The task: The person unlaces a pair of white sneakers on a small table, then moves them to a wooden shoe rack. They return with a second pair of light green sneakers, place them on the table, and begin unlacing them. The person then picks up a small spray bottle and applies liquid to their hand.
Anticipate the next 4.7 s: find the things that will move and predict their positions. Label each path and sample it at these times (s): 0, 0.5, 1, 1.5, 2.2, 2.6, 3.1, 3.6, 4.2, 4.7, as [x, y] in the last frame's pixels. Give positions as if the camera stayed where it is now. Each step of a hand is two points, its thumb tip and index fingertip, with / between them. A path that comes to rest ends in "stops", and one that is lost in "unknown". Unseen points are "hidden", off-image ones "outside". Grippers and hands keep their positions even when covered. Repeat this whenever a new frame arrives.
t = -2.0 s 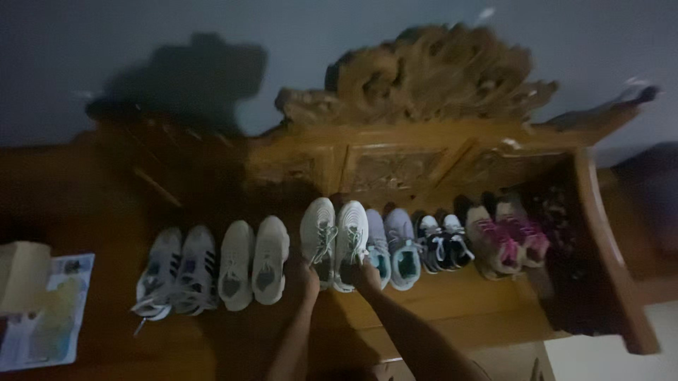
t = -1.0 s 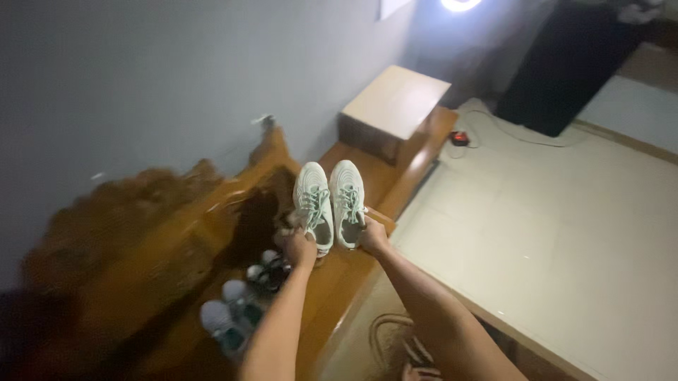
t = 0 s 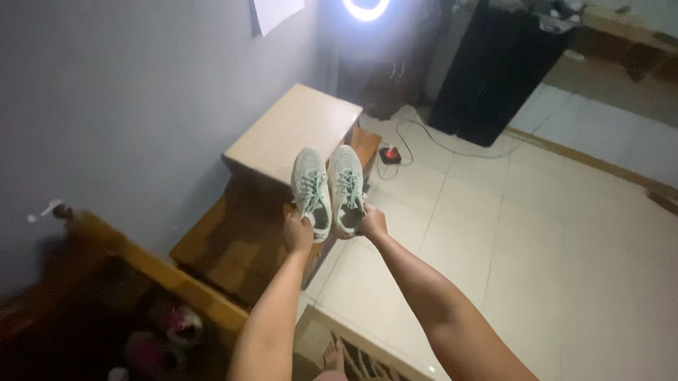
light green sneaker: [310, 192] [379, 63] [355, 37] [295, 34] [284, 23] [284, 9] outside stops
light green sneaker: [346, 189] [375, 102] [350, 78] [307, 83] [298, 75] [295, 71] [304, 71] stops
light green shoelace: [350, 189] [361, 126] [332, 109] [300, 114] [290, 114] [287, 112] [287, 107] [288, 107] [296, 105] [288, 108]
left hand: [303, 218]/[302, 218] [330, 156]/[326, 154] [312, 150]/[307, 152] [283, 150]/[281, 155] [283, 148]/[281, 156] [282, 147]/[271, 155] [291, 114]/[290, 110] [292, 111]/[292, 110] [291, 115]/[292, 116] [267, 100]/[271, 116]
right hand: [355, 211]/[355, 204] [375, 151]/[370, 143] [352, 128]/[345, 122] [319, 133]/[311, 127] [313, 127]/[304, 122] [309, 124]/[304, 120] [292, 107]/[294, 110] [292, 108]/[295, 112] [293, 58]/[293, 63] [291, 89]/[290, 91]

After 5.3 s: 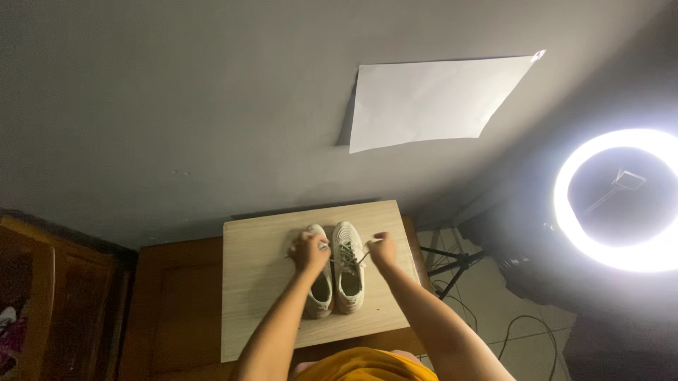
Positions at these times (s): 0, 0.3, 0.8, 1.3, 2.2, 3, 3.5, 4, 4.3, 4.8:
light green shoelace: [349, 255] [347, 259] [346, 252] [349, 255] [336, 258] [345, 263] [336, 262] stops
left hand: [326, 250]/[325, 244] [340, 268]/[345, 261] [345, 265]/[346, 261] [348, 270]/[349, 256] [304, 252]/[301, 252] [346, 270]/[346, 271] [314, 255]/[299, 246] [333, 273]/[320, 265] [328, 274]/[319, 268] [328, 271]/[320, 272]
right hand: [366, 241]/[376, 234] [381, 242]/[398, 233] [348, 271]/[350, 261] [353, 268]/[360, 259] [353, 269]/[358, 267] [355, 269]/[360, 270] [343, 273]/[342, 262] [343, 269]/[343, 267] [353, 257]/[357, 242] [342, 264]/[343, 261]

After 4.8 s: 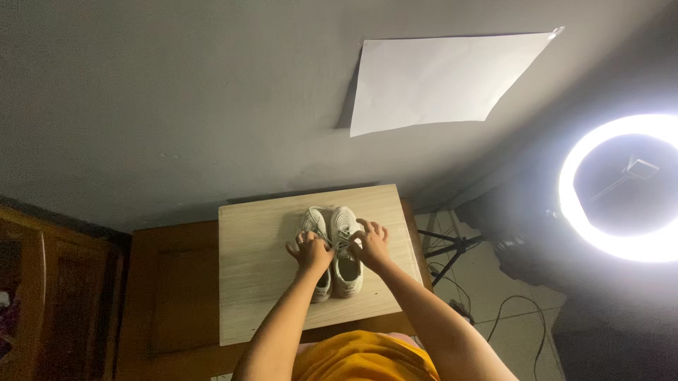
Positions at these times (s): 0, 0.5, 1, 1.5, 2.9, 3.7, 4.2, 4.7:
left hand: [335, 253]/[327, 253] [336, 251]/[327, 252] [348, 246]/[349, 244] [323, 238]/[318, 231] [302, 226]/[297, 224] [311, 232]/[306, 227] [336, 254]/[329, 248] [338, 251]/[328, 249]
right hand: [350, 247]/[351, 243] [402, 225]/[401, 230] [355, 255]/[365, 254] [358, 253]/[365, 259] [359, 251]/[366, 257] [355, 253]/[361, 254] [343, 256]/[344, 249] [357, 230]/[358, 230]

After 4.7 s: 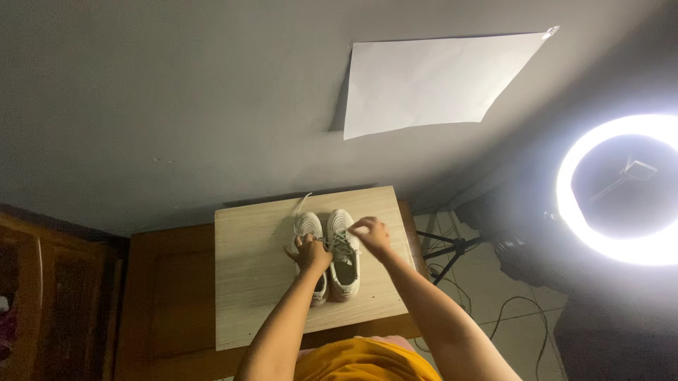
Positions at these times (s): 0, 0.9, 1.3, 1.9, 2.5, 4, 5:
left hand: [332, 252]/[322, 250] [329, 254]/[323, 248] [329, 255]/[321, 249] [336, 250]/[335, 248] [334, 259]/[333, 247] [337, 266]/[328, 249] [337, 239]/[337, 232]
right hand: [350, 231]/[351, 230] [350, 239]/[355, 221] [334, 256]/[336, 249] [346, 257]/[353, 255] [342, 260]/[341, 250] [368, 208]/[367, 218] [354, 244]/[365, 236]

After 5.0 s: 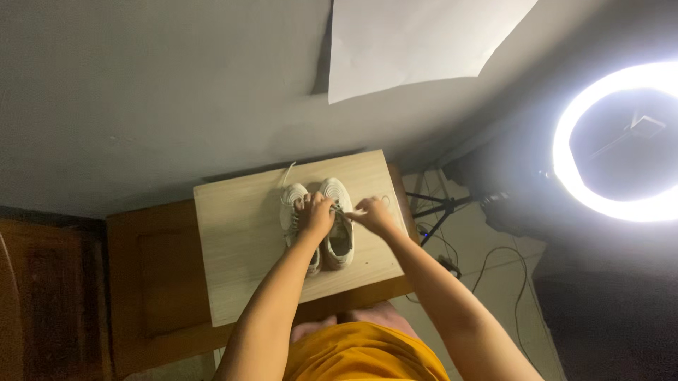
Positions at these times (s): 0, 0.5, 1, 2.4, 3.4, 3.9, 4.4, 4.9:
light green shoelace: [338, 210] [328, 213] [336, 216] [325, 215] [331, 213] [328, 214] [334, 213] [326, 209]
left hand: [332, 212]/[333, 205] [312, 205]/[313, 208] [337, 220]/[338, 219] [296, 213]/[295, 212] [331, 222]/[335, 219] [311, 194]/[295, 192] [321, 229]/[316, 227] [323, 228]/[318, 224]
right hand: [350, 217]/[361, 209] [344, 222]/[352, 225] [345, 225]/[353, 225] [346, 222]/[353, 217] [345, 225]/[344, 209] [337, 222]/[341, 207] [347, 207]/[352, 207] [334, 225]/[332, 219]

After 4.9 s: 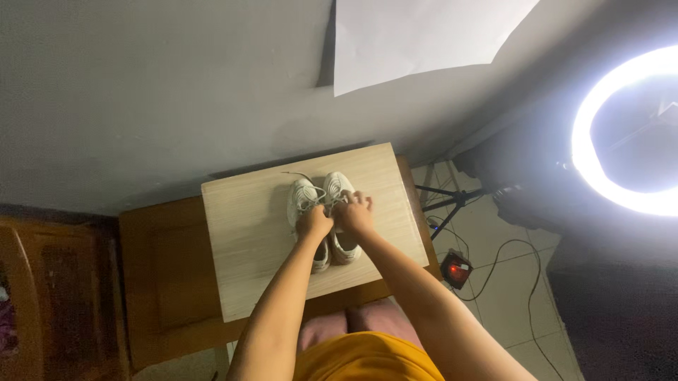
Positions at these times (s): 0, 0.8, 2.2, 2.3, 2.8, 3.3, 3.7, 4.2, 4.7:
light green sneaker: [342, 217] [341, 218] [340, 223] [337, 225] [332, 227] [333, 228] [335, 226] [342, 227] [343, 230]
light green shoelace: [333, 199] [332, 199] [351, 202] [356, 203] [355, 207] [349, 211] [328, 210] [353, 224] [353, 224]
left hand: [329, 218]/[325, 214] [330, 220]/[324, 215] [329, 218]/[321, 211] [329, 214]/[326, 208] [328, 211]/[331, 209] [330, 214]/[330, 216] [319, 206]/[319, 206] [340, 211]/[342, 208] [341, 216]/[340, 215]
right hand: [340, 215]/[339, 209] [342, 211]/[344, 207] [378, 188]/[387, 182] [369, 198]/[374, 195] [433, 239]/[425, 242] [334, 224]/[348, 217] [340, 215]/[351, 221] [436, 239]/[432, 244] [465, 270]/[455, 270]

